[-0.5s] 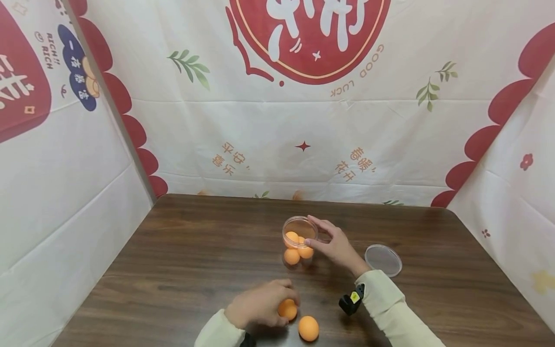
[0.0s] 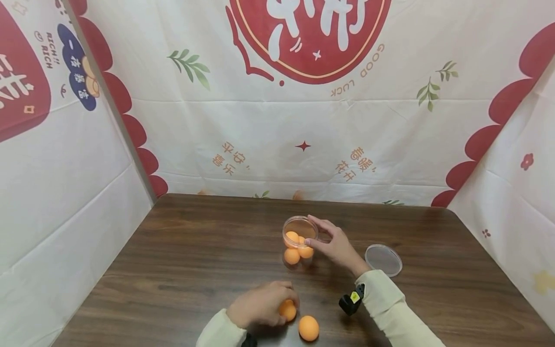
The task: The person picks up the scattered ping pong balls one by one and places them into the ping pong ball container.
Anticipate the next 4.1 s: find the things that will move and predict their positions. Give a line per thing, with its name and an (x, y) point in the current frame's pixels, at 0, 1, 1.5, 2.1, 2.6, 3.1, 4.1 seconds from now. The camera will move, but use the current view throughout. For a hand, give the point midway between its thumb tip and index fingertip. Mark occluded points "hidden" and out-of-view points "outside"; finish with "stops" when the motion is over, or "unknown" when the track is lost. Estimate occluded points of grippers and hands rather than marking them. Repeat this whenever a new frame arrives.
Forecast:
orange ping pong ball: (288, 309) (287, 265) (291, 243) (292, 231) (292, 229) (292, 229) (292, 240)
left hand: (300, 315) (299, 269) (303, 246) (305, 233) stops

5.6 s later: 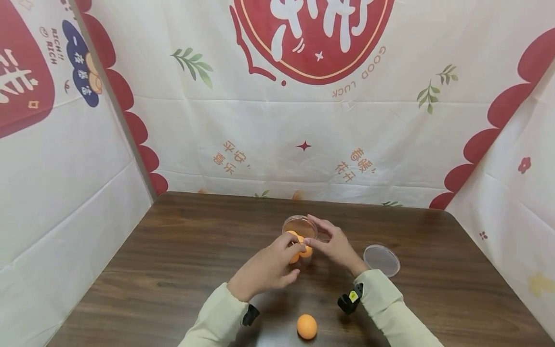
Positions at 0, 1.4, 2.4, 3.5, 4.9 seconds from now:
orange ping pong ball: (307, 326) (309, 333) (310, 316) (290, 242) (293, 229)
left hand: (311, 260) (324, 338) (323, 318) (303, 244) (305, 229)

